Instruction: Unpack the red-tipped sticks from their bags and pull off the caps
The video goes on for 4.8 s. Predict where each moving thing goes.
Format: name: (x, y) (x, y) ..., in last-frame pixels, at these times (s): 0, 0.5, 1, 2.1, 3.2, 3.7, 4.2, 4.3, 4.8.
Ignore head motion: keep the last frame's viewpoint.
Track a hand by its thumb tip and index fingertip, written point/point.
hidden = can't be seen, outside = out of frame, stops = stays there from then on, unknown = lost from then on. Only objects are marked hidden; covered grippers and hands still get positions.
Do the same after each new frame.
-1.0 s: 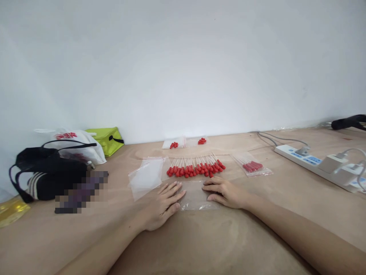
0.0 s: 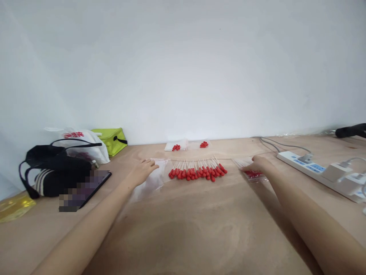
clear zip bag for red-tipped sticks: (252, 171) (251, 165) (196, 216) (189, 212) (188, 211) (187, 214) (185, 214) (185, 214) (184, 217)
right hand: (240, 165)/(250, 162) (242, 158)/(248, 160) (189, 218)/(184, 196) (202, 198)/(209, 206) (209, 200)/(204, 199) (208, 198)/(206, 203) (206, 200)/(206, 203) (206, 199)/(207, 204) (201, 203)/(206, 212)

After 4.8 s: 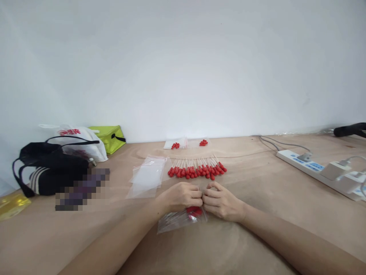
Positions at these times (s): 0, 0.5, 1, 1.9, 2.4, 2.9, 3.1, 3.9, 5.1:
clear zip bag for red-tipped sticks: (183, 215) (181, 212) (182, 211) (190, 199) stops
bunch of red-tipped sticks: hidden hidden hidden (198, 192) (198, 190) (204, 191) (206, 191) (209, 168) hidden
left hand: (201, 200)/(193, 206) (199, 196)/(197, 201) (198, 194)/(193, 200) (187, 207)/(191, 192) (187, 206)/(192, 192) (186, 205)/(192, 192) (186, 206)/(191, 192) (186, 206)/(191, 194) (188, 211)/(192, 193)
right hand: (201, 202)/(206, 210) (205, 203)/(210, 209) (205, 200)/(210, 206) (205, 209)/(198, 197) (203, 204)/(203, 194) (209, 199)/(211, 188) (212, 197)/(211, 185) (204, 159)/(201, 159) (200, 202)/(203, 198)

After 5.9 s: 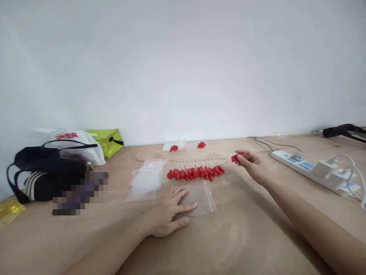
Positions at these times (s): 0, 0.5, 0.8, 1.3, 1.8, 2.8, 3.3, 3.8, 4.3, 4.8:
clear zip bag for red-tipped sticks: (196, 199) (195, 199) (195, 199) (191, 199) (182, 202) (142, 182) stops
bunch of red-tipped sticks: (230, 160) (213, 170) (214, 170) (219, 167) (219, 167) (219, 167) hidden hidden hidden hidden
red rubber cap: hidden hidden hidden hidden hidden hidden hidden (198, 175) (180, 182) (187, 187)
clear dropper stick: hidden hidden hidden hidden hidden hidden hidden hidden (194, 176) (198, 186)
left hand: (188, 222)/(197, 206) (189, 224)/(197, 205) (187, 216)/(194, 200) (180, 189)/(178, 187) (175, 189)/(171, 193) (160, 195)/(161, 183) (172, 183)/(173, 179) (203, 171)/(203, 170) (176, 188)/(182, 186) (183, 192)/(188, 188)
right hand: (237, 158)/(234, 155) (216, 168)/(208, 166) (215, 172)/(212, 166) (207, 199)/(201, 190) (205, 207)/(196, 201) (207, 199)/(200, 189) (208, 194)/(201, 186) (208, 193)/(202, 188) (208, 187)/(207, 179) (197, 188)/(195, 187)

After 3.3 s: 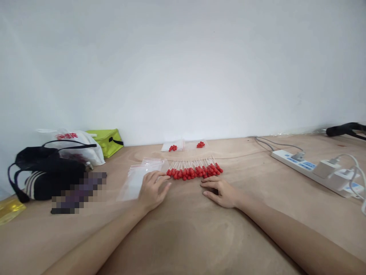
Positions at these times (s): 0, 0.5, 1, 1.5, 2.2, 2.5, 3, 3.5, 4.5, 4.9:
red rubber cap: hidden (196, 176) (178, 182) (184, 187) (186, 193) (185, 193) (172, 183) (172, 187) hidden hidden
clear dropper stick: hidden hidden (191, 176) (194, 186) (194, 190) (194, 190) (203, 180) (202, 185) (204, 187) (204, 187)
red rubber cap: hidden hidden hidden hidden hidden hidden hidden hidden (191, 174) (180, 185)
left hand: (170, 183)/(171, 179) (201, 171)/(201, 170) (174, 188)/(179, 186) (180, 192)/(186, 188) (186, 193)/(186, 195) (185, 192)/(186, 197) (170, 185)/(175, 182) (176, 189)/(175, 188) (191, 170)/(191, 170) (174, 187)/(179, 184)
right hand: (205, 194)/(199, 187) (206, 194)/(200, 189) (206, 188)/(205, 179) (195, 188)/(193, 187) (198, 191)/(201, 196) (198, 192)/(201, 197) (210, 185)/(205, 185) (205, 189)/(202, 188) (213, 173)/(211, 178) (203, 191)/(201, 172)

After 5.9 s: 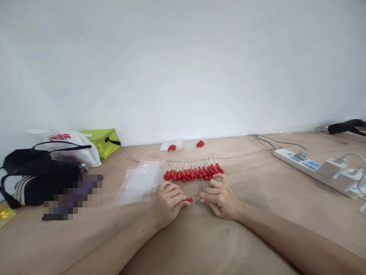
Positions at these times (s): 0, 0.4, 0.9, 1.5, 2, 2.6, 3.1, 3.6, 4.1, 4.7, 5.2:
red rubber cap: (188, 199) (187, 202) (158, 181) (165, 186) stops
clear dropper stick: (200, 199) (199, 201) (210, 180) (208, 187) (200, 194) (200, 194) (200, 194) (200, 194) (200, 194) (200, 194) hidden
red rubber cap: hidden hidden hidden (166, 176) (165, 175) (177, 183) (189, 190) (189, 194) (189, 196) (166, 191) (158, 185)
clear dropper stick: hidden hidden hidden (171, 166) (171, 166) (193, 177) (202, 190) (200, 194) (199, 196) (209, 189) (198, 186)
left hand: (190, 200)/(188, 203) (188, 201)/(187, 206) (157, 184)/(161, 180) (168, 187)/(167, 185) (169, 176)/(166, 177) (171, 185)/(172, 184) (185, 194)/(188, 187) (189, 192)/(187, 196) (187, 194)/(187, 200) (166, 190)/(169, 191) (168, 183)/(163, 181)
right hand: (203, 199)/(201, 201) (203, 201)/(202, 203) (214, 184)/(209, 184) (214, 187)/(210, 188) (204, 189)/(204, 186) (207, 185)/(205, 170) (201, 190)/(196, 188) (201, 193)/(199, 195) (203, 196)/(201, 199) (216, 189)/(212, 190) (201, 188)/(200, 190)

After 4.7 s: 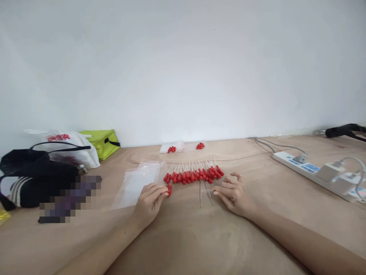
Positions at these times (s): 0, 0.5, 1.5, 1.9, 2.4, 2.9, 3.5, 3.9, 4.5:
red rubber cap: (167, 192) (158, 187) hidden hidden (160, 188) stops
clear dropper stick: (210, 191) (199, 188) (195, 196) stops
red rubber cap: (166, 177) (166, 177) (165, 175) (177, 191) (188, 195) (187, 200) (155, 179) (157, 186) (158, 180)
clear dropper stick: hidden hidden (169, 166) (192, 187) (199, 194) (198, 199) (202, 183) (204, 189) (205, 195)
left hand: (167, 192)/(169, 193) (168, 185)/(163, 183) (165, 173)/(163, 177) (177, 192)/(176, 193) (190, 197)/(192, 192) (188, 200)/(187, 203) (156, 181)/(158, 174) (164, 183)/(163, 181) (163, 178)/(163, 177)
right hand: (216, 191)/(212, 192) (201, 190)/(200, 192) (201, 189)/(201, 188) (201, 195)/(200, 175) (198, 195)/(195, 195) (200, 200)/(200, 202) (208, 186)/(204, 187) (208, 189)/(207, 192) (199, 205)/(201, 187)

